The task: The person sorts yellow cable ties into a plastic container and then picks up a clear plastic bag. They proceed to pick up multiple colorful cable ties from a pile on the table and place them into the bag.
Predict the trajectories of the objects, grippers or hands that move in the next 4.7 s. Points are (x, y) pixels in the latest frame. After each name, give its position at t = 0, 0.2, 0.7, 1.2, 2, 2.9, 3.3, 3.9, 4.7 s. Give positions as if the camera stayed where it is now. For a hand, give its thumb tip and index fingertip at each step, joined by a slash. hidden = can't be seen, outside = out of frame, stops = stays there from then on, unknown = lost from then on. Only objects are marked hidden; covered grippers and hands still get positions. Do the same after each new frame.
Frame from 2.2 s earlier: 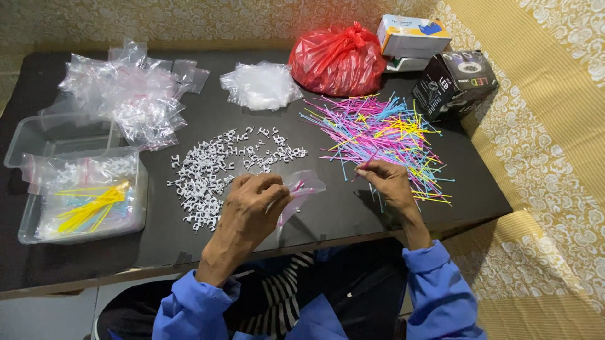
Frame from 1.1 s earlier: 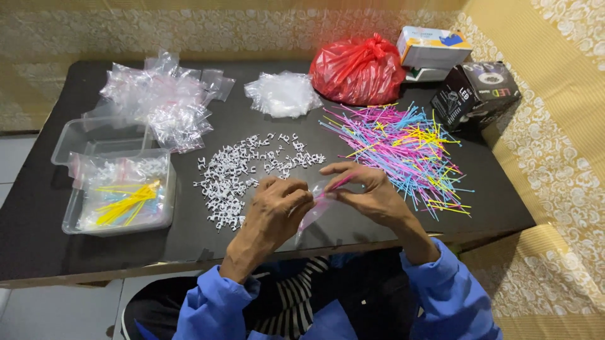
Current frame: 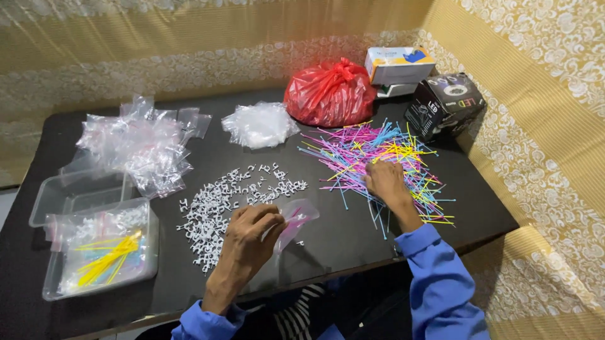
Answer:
right hand: (363, 177)/(369, 171) (361, 173)/(363, 166) (359, 193)/(361, 189) (367, 185)/(359, 190) (362, 180)/(361, 184) (370, 171)/(369, 166) (340, 177)/(336, 176) (325, 166)/(321, 163) (321, 196)/(313, 192)

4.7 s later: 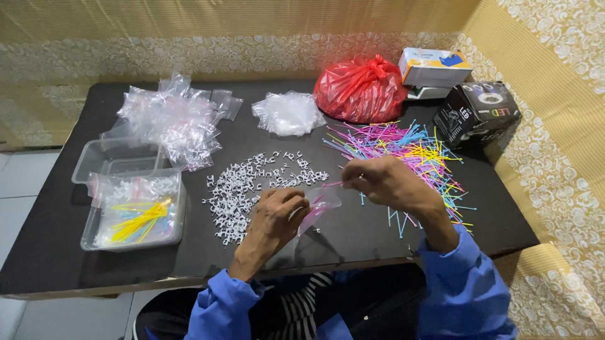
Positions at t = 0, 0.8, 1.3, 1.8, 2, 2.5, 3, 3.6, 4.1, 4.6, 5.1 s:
small clear plastic bag: (318, 206) (319, 213) (322, 209) (329, 207) (333, 207) (331, 208) (328, 208) (325, 209) (324, 209) (322, 208) (319, 215)
pink cable tie: hidden hidden hidden hidden hidden hidden hidden hidden (394, 161) (345, 185) (323, 203)
left hand: (308, 207)/(308, 209) (310, 211)/(312, 211) (311, 209)/(313, 210) (320, 211)/(316, 207) (320, 208)/(324, 208) (319, 208)/(322, 209) (316, 209)/(319, 209) stops
right hand: (348, 184)/(341, 179) (330, 192)/(318, 186) (405, 164)/(398, 163) (400, 159)/(402, 166) (400, 165)/(396, 164) (392, 168)/(388, 164) (386, 172)/(382, 168) (384, 182)/(383, 178) (390, 164)/(387, 158) (341, 188)/(339, 186) (327, 203)/(321, 190)

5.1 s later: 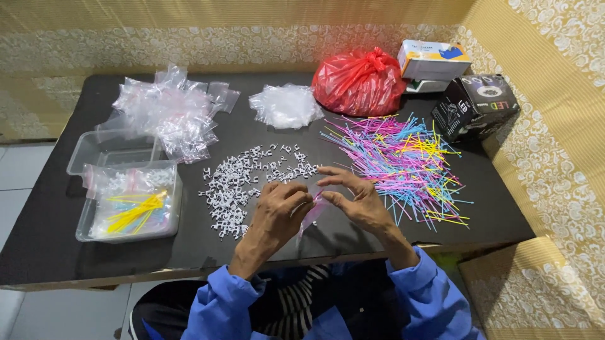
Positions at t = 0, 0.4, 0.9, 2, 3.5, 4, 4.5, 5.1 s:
right hand: (322, 196)/(317, 183) (382, 173)/(377, 166) (399, 167)/(397, 164) (382, 163)/(381, 162) (351, 184)/(343, 184) (408, 159)/(402, 156) (415, 161)/(412, 167) (408, 152)/(406, 146)

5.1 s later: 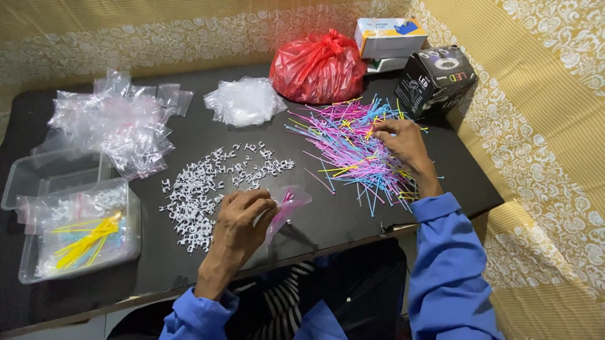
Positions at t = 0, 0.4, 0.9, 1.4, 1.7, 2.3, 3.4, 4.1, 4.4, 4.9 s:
right hand: (374, 136)/(371, 130) (368, 138)/(368, 124) (354, 153)/(354, 150) (350, 155)/(347, 152) (350, 156)/(348, 152) (319, 166)/(323, 160) (349, 153)/(351, 149) (357, 140)/(353, 134) (364, 141)/(358, 133) (365, 146)/(363, 143)

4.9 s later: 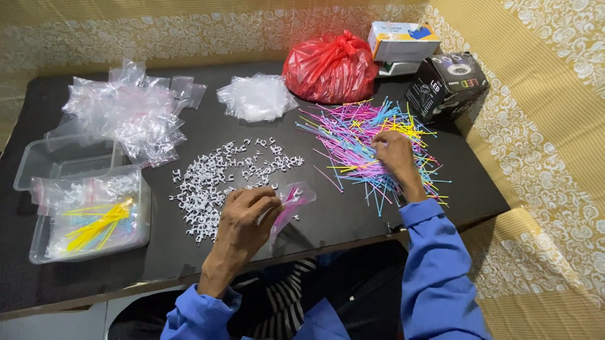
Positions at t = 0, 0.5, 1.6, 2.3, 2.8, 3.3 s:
small clear plastic bag: (292, 204) (291, 206) (274, 204) (276, 206) (284, 206) (281, 201)
pink cable tie: hidden hidden hidden hidden (348, 140) (289, 180)
left hand: (280, 207)/(280, 210) (279, 207)/(279, 208) (265, 207)/(264, 207) (268, 209)/(267, 209) (276, 207)/(274, 206) (272, 201)/(271, 202)
right hand: (374, 147)/(373, 144) (357, 142)/(353, 137) (330, 147)/(330, 147) (334, 140)/(336, 140) (344, 135)/(345, 133) (304, 173)/(294, 170)

